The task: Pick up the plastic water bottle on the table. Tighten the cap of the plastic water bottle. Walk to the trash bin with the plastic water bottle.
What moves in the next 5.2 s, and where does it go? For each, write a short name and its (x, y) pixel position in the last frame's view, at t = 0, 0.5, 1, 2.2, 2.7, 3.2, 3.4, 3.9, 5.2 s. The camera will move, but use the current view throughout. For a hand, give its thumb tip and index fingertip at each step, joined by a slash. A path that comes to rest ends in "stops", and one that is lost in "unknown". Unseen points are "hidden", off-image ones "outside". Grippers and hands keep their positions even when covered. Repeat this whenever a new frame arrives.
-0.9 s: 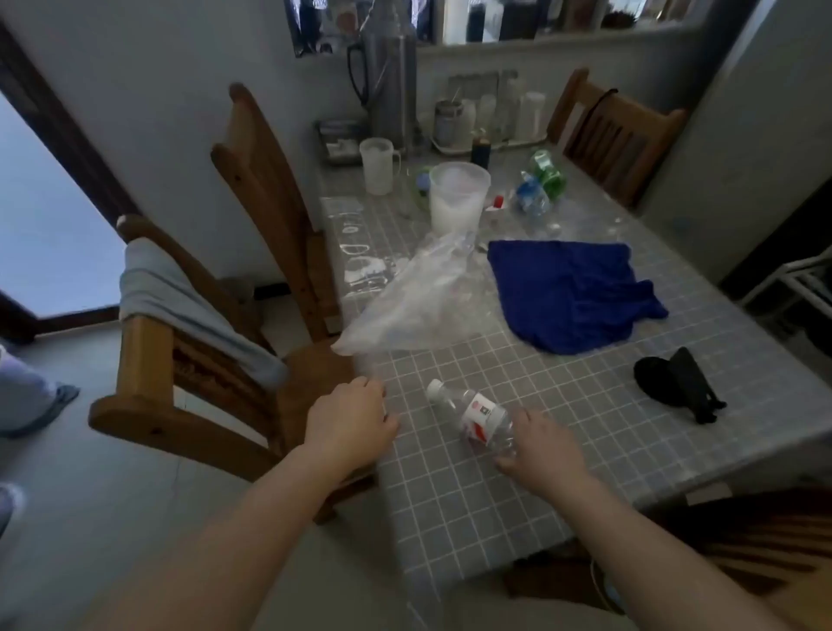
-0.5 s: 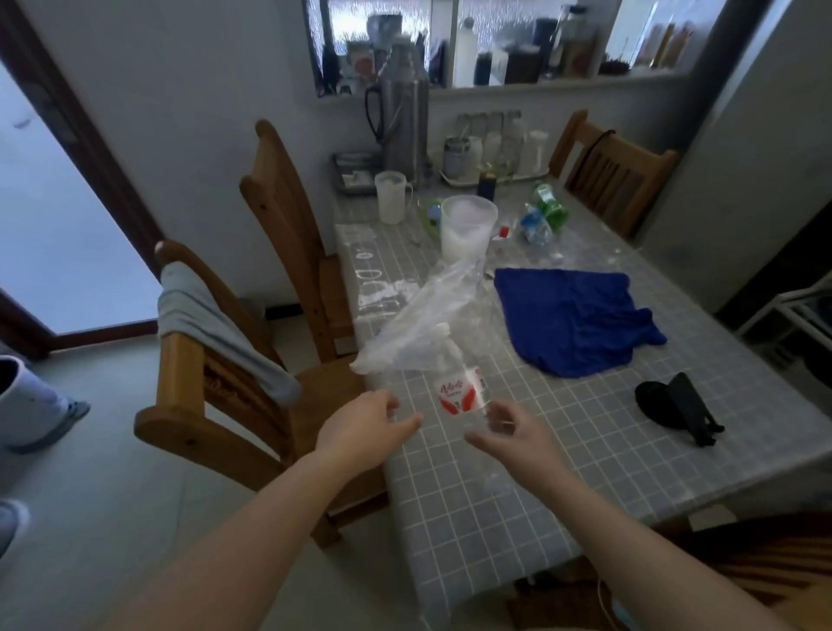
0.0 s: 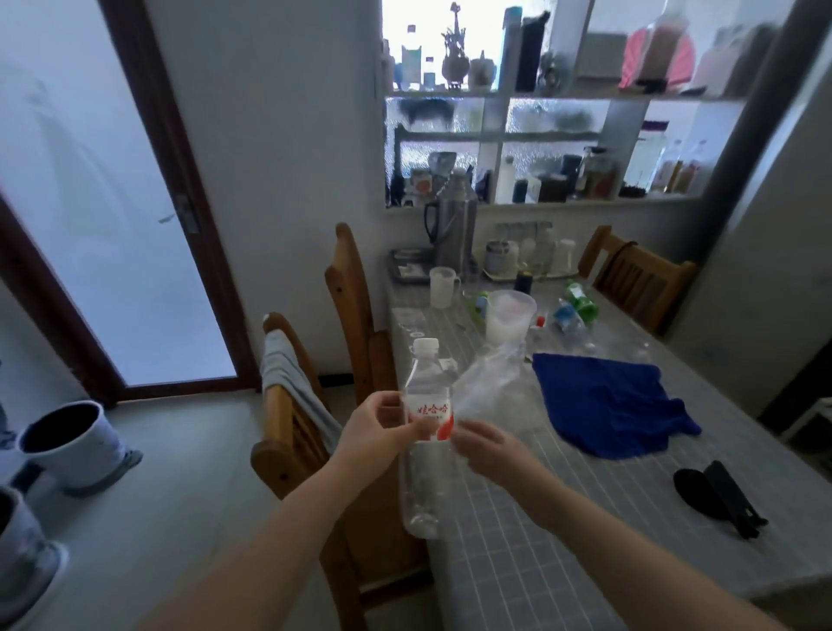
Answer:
clear plastic water bottle with red and white label: (426, 442) (391, 463) (385, 475) (387, 411) (382, 421) (379, 424) (371, 416) (373, 414) (289, 496)
left hand: (437, 422)/(410, 395) (414, 442)/(383, 403) (395, 452)/(381, 410) (401, 401)/(378, 368) (391, 401)/(383, 384) (383, 400)/(380, 390) (375, 396)/(374, 389) (379, 391)/(373, 381) (300, 451)/(292, 443)
right hand: (448, 431)/(444, 419) (398, 352)/(410, 343) (407, 357)/(403, 346) (363, 459)/(385, 402) (373, 456)/(379, 424) (374, 460)/(373, 430) (374, 489)/(372, 450) (371, 478)/(369, 474) (296, 361)/(268, 347)

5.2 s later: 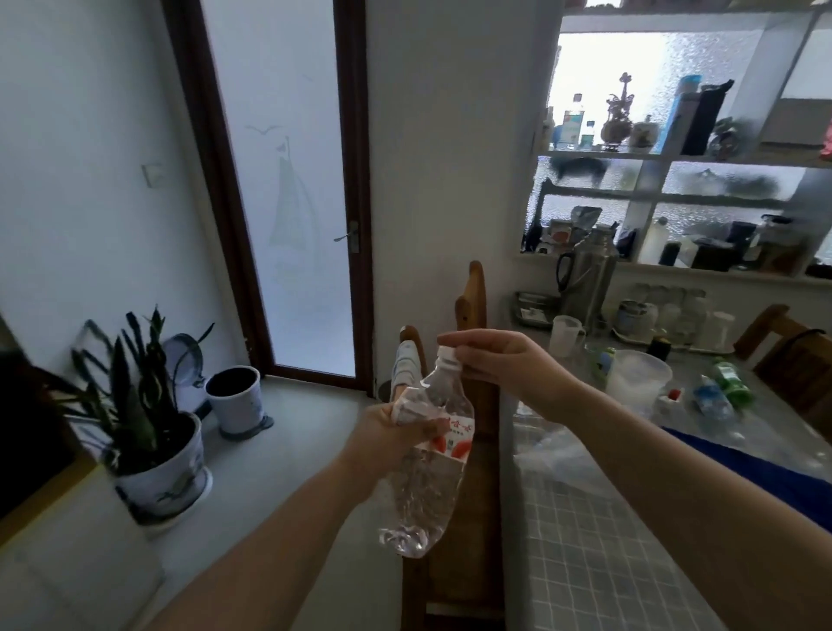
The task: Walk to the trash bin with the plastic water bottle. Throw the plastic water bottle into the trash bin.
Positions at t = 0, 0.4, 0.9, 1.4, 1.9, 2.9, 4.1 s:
clear plastic water bottle with red and white label: (430, 455) (378, 472) (253, 413) (222, 367) (243, 301) (245, 272) (247, 328)
left hand: (443, 425)/(435, 420) (383, 439)/(377, 446) (265, 381)/(270, 383) (233, 340)/(231, 344) (244, 284)/(246, 290) (241, 274)/(240, 277) (249, 334)/(245, 338)
right hand: (457, 355)/(439, 340) (376, 374)/(376, 376) (255, 318)/(243, 318) (204, 291)/(208, 293) (256, 323)/(254, 319) (253, 284)/(255, 284) (256, 323)/(258, 325)

